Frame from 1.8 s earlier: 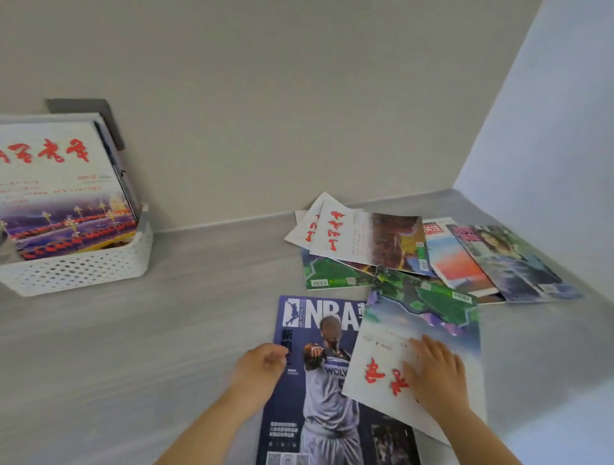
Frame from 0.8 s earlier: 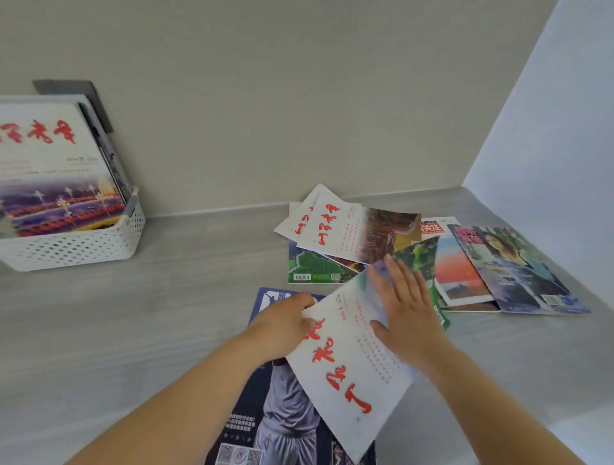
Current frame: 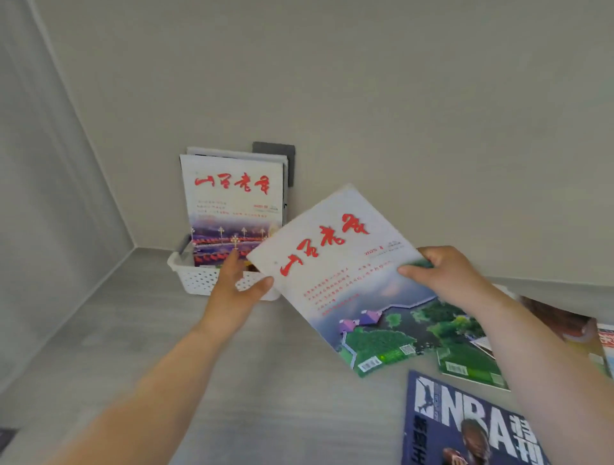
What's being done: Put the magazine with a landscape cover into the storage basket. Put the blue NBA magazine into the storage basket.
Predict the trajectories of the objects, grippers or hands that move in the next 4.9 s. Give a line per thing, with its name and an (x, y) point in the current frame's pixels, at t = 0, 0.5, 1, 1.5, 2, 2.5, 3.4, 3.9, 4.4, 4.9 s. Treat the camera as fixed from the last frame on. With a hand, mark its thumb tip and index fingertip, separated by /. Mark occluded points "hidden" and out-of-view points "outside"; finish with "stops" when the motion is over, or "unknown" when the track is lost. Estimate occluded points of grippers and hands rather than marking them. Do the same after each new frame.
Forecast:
white magazine with green landscape cover: (350, 280) (244, 171) (236, 199) (240, 212) (234, 214) (234, 214) (234, 214) (234, 214) (234, 214) hidden
blue NBA magazine: (472, 441) (472, 441) (472, 441) (472, 441) (472, 441) outside outside (348, 319) (247, 174) (244, 224)
left hand: (274, 273)/(249, 242) (189, 186)/(192, 182) (186, 206)/(189, 204) (190, 222)/(189, 220) (189, 253)/(199, 251) (366, 464)/outside outside/(448, 448) (290, 320)/(306, 303) (186, 191)/(189, 180) (189, 225)/(191, 220)
right hand: (397, 268)/(390, 263) (279, 186)/(281, 181) (264, 218)/(270, 215) (275, 223)/(277, 221) (309, 262)/(306, 258) outside/(496, 448) outside/(545, 447) (408, 327)/(408, 311) (290, 180)/(283, 170) (273, 219)/(270, 214)

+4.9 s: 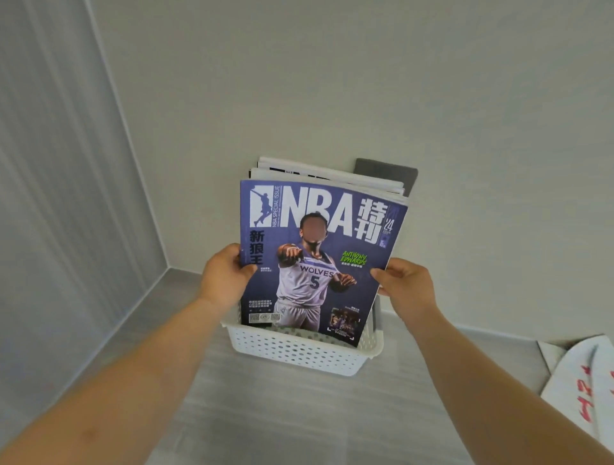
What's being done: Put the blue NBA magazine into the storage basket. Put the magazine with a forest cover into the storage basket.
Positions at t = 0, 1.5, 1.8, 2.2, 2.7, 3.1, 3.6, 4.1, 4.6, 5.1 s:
blue NBA magazine: (315, 261) (275, 268) (275, 268) (275, 268) (275, 268) (275, 268) (275, 268) hidden hidden hidden
white magazine with autumn forest cover: hidden outside outside outside outside (422, 295) (311, 225) (308, 260) stops
left hand: (252, 266)/(254, 256) outside/(608, 438) outside/(606, 439) outside outside (370, 249)/(384, 245) (242, 143)/(237, 131) (256, 190)/(250, 178) (258, 225)/(233, 200) (268, 270)/(251, 243)
right hand: (372, 270)/(366, 261) outside outside outside outside (544, 355)/(525, 341) (384, 272)/(372, 265) (367, 293)/(358, 291) (377, 293)/(391, 270) (382, 314)/(398, 279)

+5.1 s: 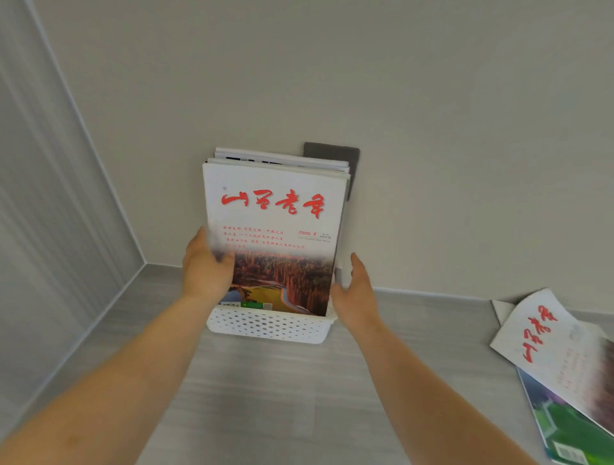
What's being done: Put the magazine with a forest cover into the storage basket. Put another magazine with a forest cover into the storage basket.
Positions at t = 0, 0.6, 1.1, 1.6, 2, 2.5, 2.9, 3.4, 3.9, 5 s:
white magazine with autumn forest cover: (275, 240) (261, 250) (261, 250) (261, 250) (261, 250) (261, 250) (261, 250) (261, 250) (261, 250) hidden
white magazine with autumn forest cover: (571, 369) (563, 370) (533, 370) (537, 366) (550, 370) (550, 321) (496, 286) (293, 205) (257, 205) (253, 230)
left hand: (229, 251)/(212, 228) (467, 381)/(486, 380) (524, 371)/(491, 344) (558, 364)/(530, 348) (571, 378)/(540, 356) (597, 323)/(605, 300) (508, 275)/(529, 258) (211, 182)/(202, 166) (178, 189)/(172, 182) (280, 279)/(293, 277)
right hand: (336, 281)/(351, 250) outside outside outside outside outside (612, 337)/(610, 333) (363, 257)/(360, 260) (306, 240)/(307, 250) (416, 316)/(410, 304)

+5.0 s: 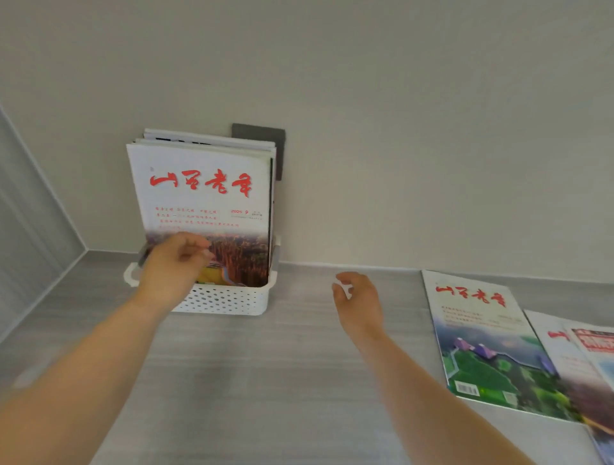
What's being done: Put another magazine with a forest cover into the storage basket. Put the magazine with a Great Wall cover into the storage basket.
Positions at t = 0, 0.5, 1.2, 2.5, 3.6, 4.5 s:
white magazine with green Great Wall-like landscape cover: (491, 340) (491, 340) (483, 339) (284, 216) (209, 218) (190, 216)
left hand: (205, 250)/(214, 247) (412, 355)/(416, 350) (462, 334)/(452, 335) (204, 246)/(204, 224) (149, 230)/(143, 219) (230, 278)/(244, 274)
right hand: (337, 281)/(335, 272) (522, 381)/(525, 364) (532, 382)/(518, 399) (338, 279)/(333, 283) (263, 254)/(258, 251) (348, 299)/(341, 288)

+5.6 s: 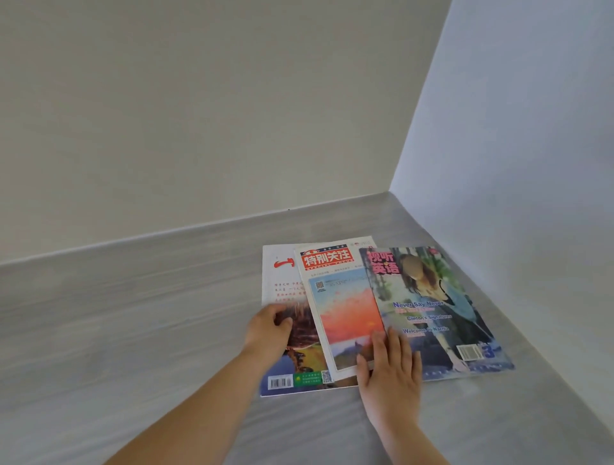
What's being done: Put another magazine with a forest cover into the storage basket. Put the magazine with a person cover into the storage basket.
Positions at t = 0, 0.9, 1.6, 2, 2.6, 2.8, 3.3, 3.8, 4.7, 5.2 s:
white magazine with autumn forest cover: (299, 321) (296, 305) (82, 259) outside outside outside outside outside outside outside
left hand: (287, 314)/(286, 304) (266, 286)/(268, 272) outside outside outside outside outside outside outside (289, 376)/(303, 375)
right hand: (364, 345)/(369, 364) (364, 349)/(369, 367) (134, 318)/(127, 302) outside outside outside outside outside (138, 341)/(138, 332) (418, 381)/(430, 347)

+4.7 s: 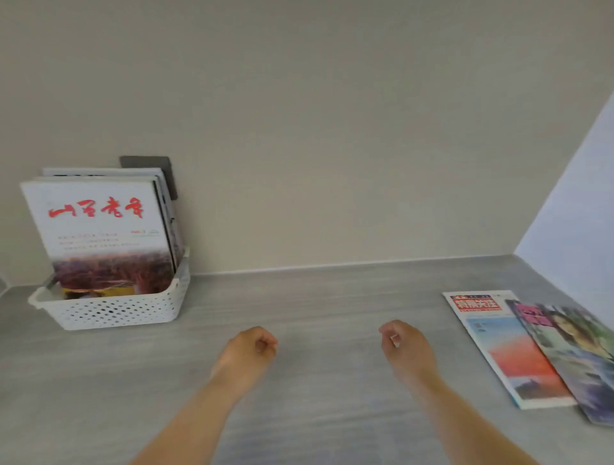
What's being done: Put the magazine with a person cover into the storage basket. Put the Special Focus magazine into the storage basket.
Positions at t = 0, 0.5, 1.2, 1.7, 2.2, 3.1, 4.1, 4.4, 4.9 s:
magazine with a woman on the cover: (574, 355) (574, 355) (584, 366) (582, 366) (499, 301) (135, 226) (107, 247) (102, 246) (102, 246)
left hand: (273, 344)/(280, 348) (502, 389)/(511, 392) (572, 374)/(580, 378) (581, 382)/(583, 375) (482, 332)/(488, 330) (65, 263)/(71, 252) (44, 271)/(42, 268) (75, 293)/(75, 290) (240, 344)/(247, 341)
right hand: (386, 337)/(378, 332) outside (609, 443)/(599, 438) outside (548, 334)/(539, 328) (172, 260)/(164, 266) (162, 261)/(157, 253) (191, 272)/(183, 266) (387, 325)/(376, 316)

